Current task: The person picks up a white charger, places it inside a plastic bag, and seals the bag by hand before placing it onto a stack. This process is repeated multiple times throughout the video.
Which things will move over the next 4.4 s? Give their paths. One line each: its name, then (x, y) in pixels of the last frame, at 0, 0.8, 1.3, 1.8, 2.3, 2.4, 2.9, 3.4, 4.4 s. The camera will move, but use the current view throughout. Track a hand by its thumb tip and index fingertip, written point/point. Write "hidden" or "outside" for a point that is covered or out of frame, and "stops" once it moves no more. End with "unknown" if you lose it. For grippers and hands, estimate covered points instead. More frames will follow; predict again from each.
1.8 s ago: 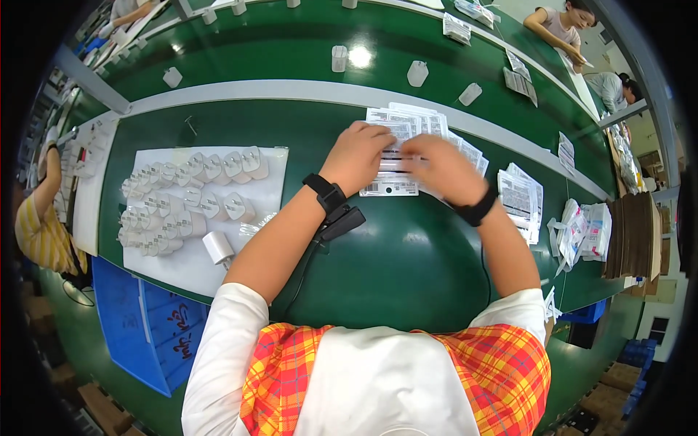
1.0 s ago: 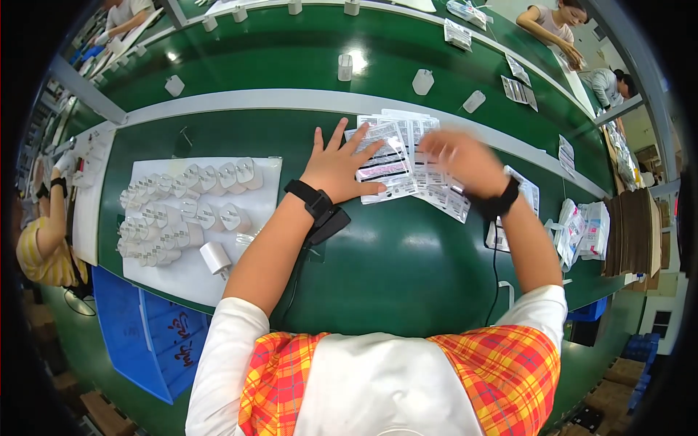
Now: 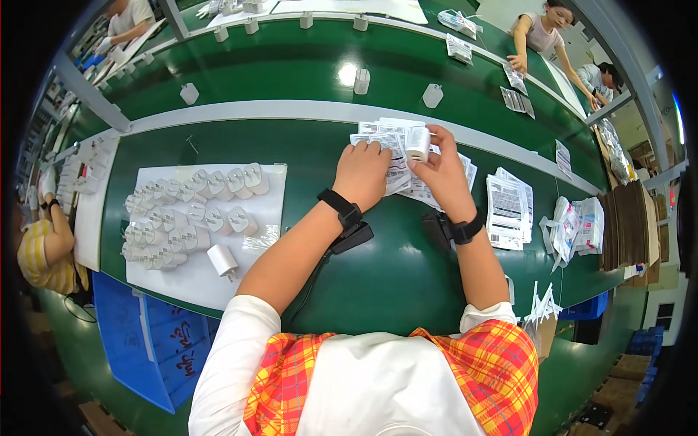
white USB charger: (418, 143) (395, 167) (397, 152) (400, 133) (391, 175) (393, 176) (393, 175) hidden hidden
printed plastic bag: (387, 158) (394, 148) (391, 160) (414, 138) (411, 147) (414, 147) (415, 149) (412, 157) (398, 156)
left hand: (381, 177)/(385, 156) (381, 173)/(384, 147) (363, 158)/(370, 131) (385, 149)/(381, 139) (377, 133)/(386, 154) (376, 133)/(386, 153) (379, 135)/(380, 142) (373, 171)/(384, 168) (386, 183)/(402, 167)
right hand: (410, 160)/(423, 128) (395, 182)/(405, 156) (397, 173)/(400, 166) (432, 145)/(427, 134) (411, 152)/(407, 163) (415, 151)/(407, 165) (419, 149)/(409, 155) (424, 183)/(415, 171) (404, 194)/(402, 191)

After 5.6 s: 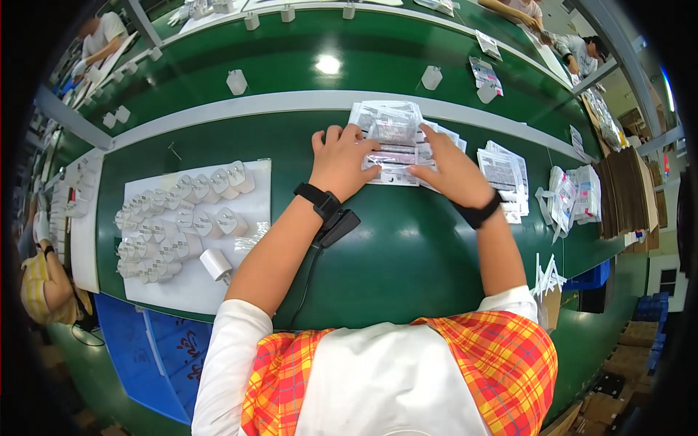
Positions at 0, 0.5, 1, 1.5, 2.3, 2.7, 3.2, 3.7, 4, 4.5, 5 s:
white USB charger: (432, 77) (432, 77) (432, 77) (432, 77) (467, 83) (398, 130) (386, 153) (399, 135) (408, 123) (388, 150) hidden
printed plastic bag: (396, 145) (400, 72) (486, 66) stops
printed plastic bag: hidden (381, 138) (363, 159) (376, 160) (384, 152) (368, 147) (358, 133) (359, 147) (391, 128) (387, 123) (382, 139)
left hand: (372, 167)/(375, 151) (360, 151)/(366, 137) (353, 153)/(368, 135) (369, 177)/(370, 140) (378, 171)/(379, 146) (368, 159)/(377, 143) (370, 151)/(368, 128) (338, 147)/(346, 119) (372, 135)/(372, 120) (363, 120)/(368, 123) (372, 165)/(382, 153)
right hand: (424, 167)/(427, 128) (420, 97)/(423, 77) (374, 167)/(364, 153) (404, 220)/(391, 213) (464, 81)/(461, 75) (378, 145)/(392, 119) (377, 168)/(385, 145) (371, 167)/(376, 152) (415, 135)/(417, 120) (403, 133)/(396, 137) (390, 175)/(385, 171)

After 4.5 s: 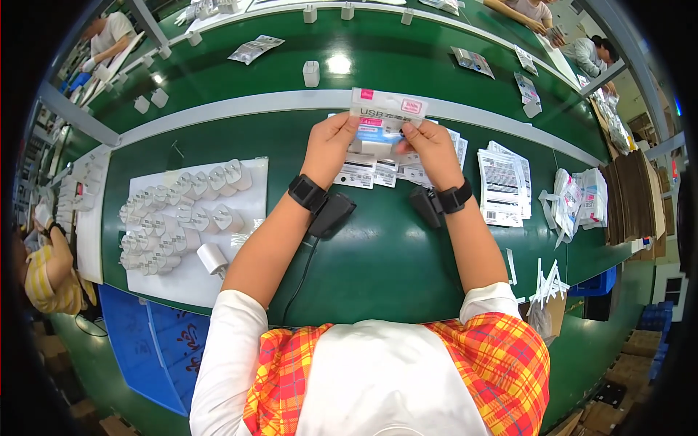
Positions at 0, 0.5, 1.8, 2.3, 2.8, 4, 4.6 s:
white USB charger: (532, 109) (532, 109) (532, 109) (532, 109) (532, 109) (378, 136) (352, 159)
printed plastic bag: (384, 122) (378, 139) (382, 140) (446, 47) stops
left hand: (359, 119)/(365, 123) (370, 164)/(379, 153) (366, 162)/(370, 147) (343, 138)/(353, 122) (347, 175)/(341, 136) (355, 157)/(364, 132) (368, 168)/(358, 128)
right hand: (399, 132)/(394, 136) (387, 175)/(382, 170) (393, 143)/(401, 112) (368, 155)/(365, 143) (451, 154)/(444, 143) (389, 165)/(386, 124) (376, 154)/(376, 140)

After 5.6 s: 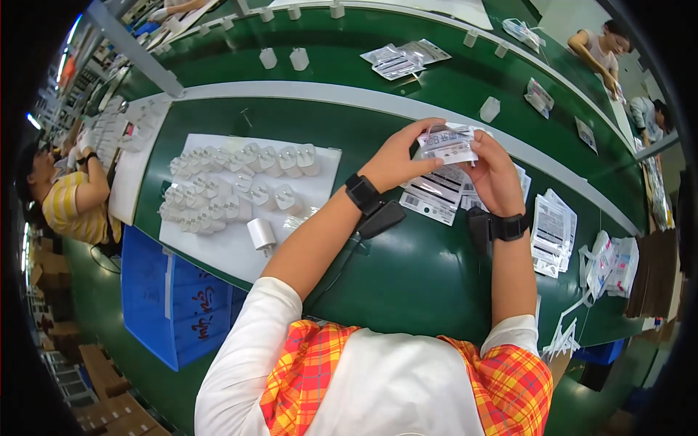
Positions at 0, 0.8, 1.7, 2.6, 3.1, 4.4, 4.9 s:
white USB charger: (490, 109) (490, 109) (490, 109) (490, 109) (490, 109) (515, 128) (443, 179)
printed plastic bag: (448, 145) (459, 135) (454, 181) (463, 163) (514, 74) stops
printed plastic bag: (433, 191) (433, 191) (433, 191) (433, 191) (445, 171) (438, 175) (432, 154)
left hand: (443, 168)/(441, 121) (429, 139)/(438, 136) (425, 181)/(437, 172) (437, 186)/(448, 168) (426, 171)/(433, 159) (426, 186)/(440, 171) (433, 178)/(437, 155)
right hand: (480, 139)/(464, 130) (472, 149)/(464, 144) (472, 205)/(468, 200) (469, 185)/(479, 165) (476, 137)/(482, 129) (523, 130)/(520, 114) (437, 193)/(452, 167)

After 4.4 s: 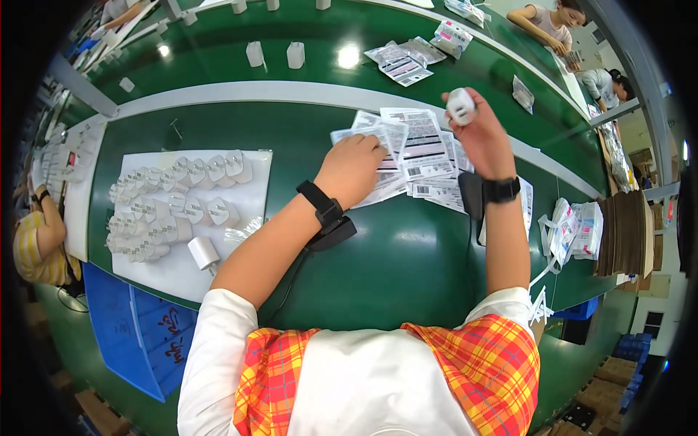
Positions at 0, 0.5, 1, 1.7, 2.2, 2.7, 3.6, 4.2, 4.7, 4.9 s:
white USB charger: (461, 106) (384, 167) (384, 163) (385, 157) hidden hidden hidden hidden hidden hidden
printed plastic bag: (380, 163) (370, 143) (391, 152) (394, 138) (391, 164) (392, 162) (401, 166) (441, 109) (479, 73) (479, 73)
printed plastic bag: hidden hidden hidden hidden hidden hidden hidden (387, 141) (369, 149) (375, 150)
left hand: (370, 174)/(384, 157) (377, 165)/(379, 140) (375, 147)/(380, 117) (370, 118)/(376, 127) (374, 169)/(389, 164) (375, 177)/(387, 164) (385, 174)/(386, 160) (373, 156)/(381, 148) (359, 142)/(371, 129) (365, 155)/(370, 135)
right hand: (472, 107)/(467, 89) (383, 181)/(395, 151) (408, 148)/(411, 139) (409, 137)/(402, 142) (407, 186)/(396, 177) (390, 185)/(391, 181) (555, 304)/(570, 290) (450, 115)/(458, 110) (379, 165)/(377, 154) (384, 193)/(377, 183)

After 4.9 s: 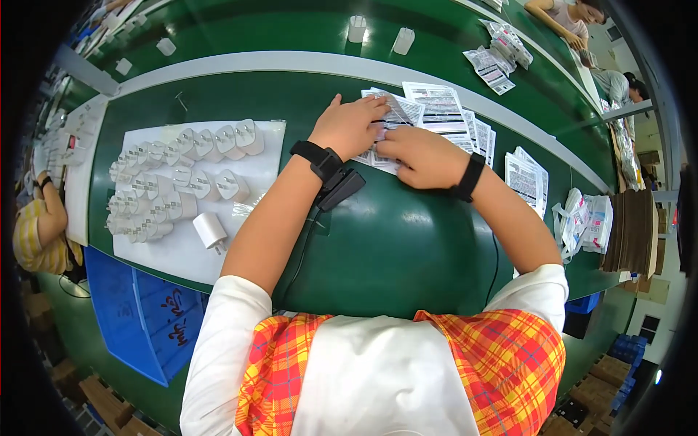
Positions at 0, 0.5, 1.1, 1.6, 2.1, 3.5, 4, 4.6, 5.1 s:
white USB charger: (404, 40) (421, 45) (416, 108) (402, 132) (403, 131) hidden (423, 98) (397, 120) hidden
printed plastic bag: (389, 125) (411, 127) (389, 124) (377, 122) (378, 126) (377, 104) (416, 97) (410, 88) (401, 117)
left hand: (378, 130)/(384, 110) (394, 146)/(396, 115) (382, 124)/(386, 108) (382, 119)/(389, 98) (365, 141)/(380, 112) (358, 116)/(366, 78) (380, 104)/(382, 88) (382, 88)/(386, 89) (386, 143)/(398, 134)
right hand: (399, 169)/(391, 159) (415, 40)/(440, 32) (428, 101)/(419, 81) (400, 129)/(405, 113) (399, 144)/(405, 114) (392, 133)/(392, 119) (443, 112)/(439, 94) (429, 99)/(418, 105) (406, 158)/(399, 153)

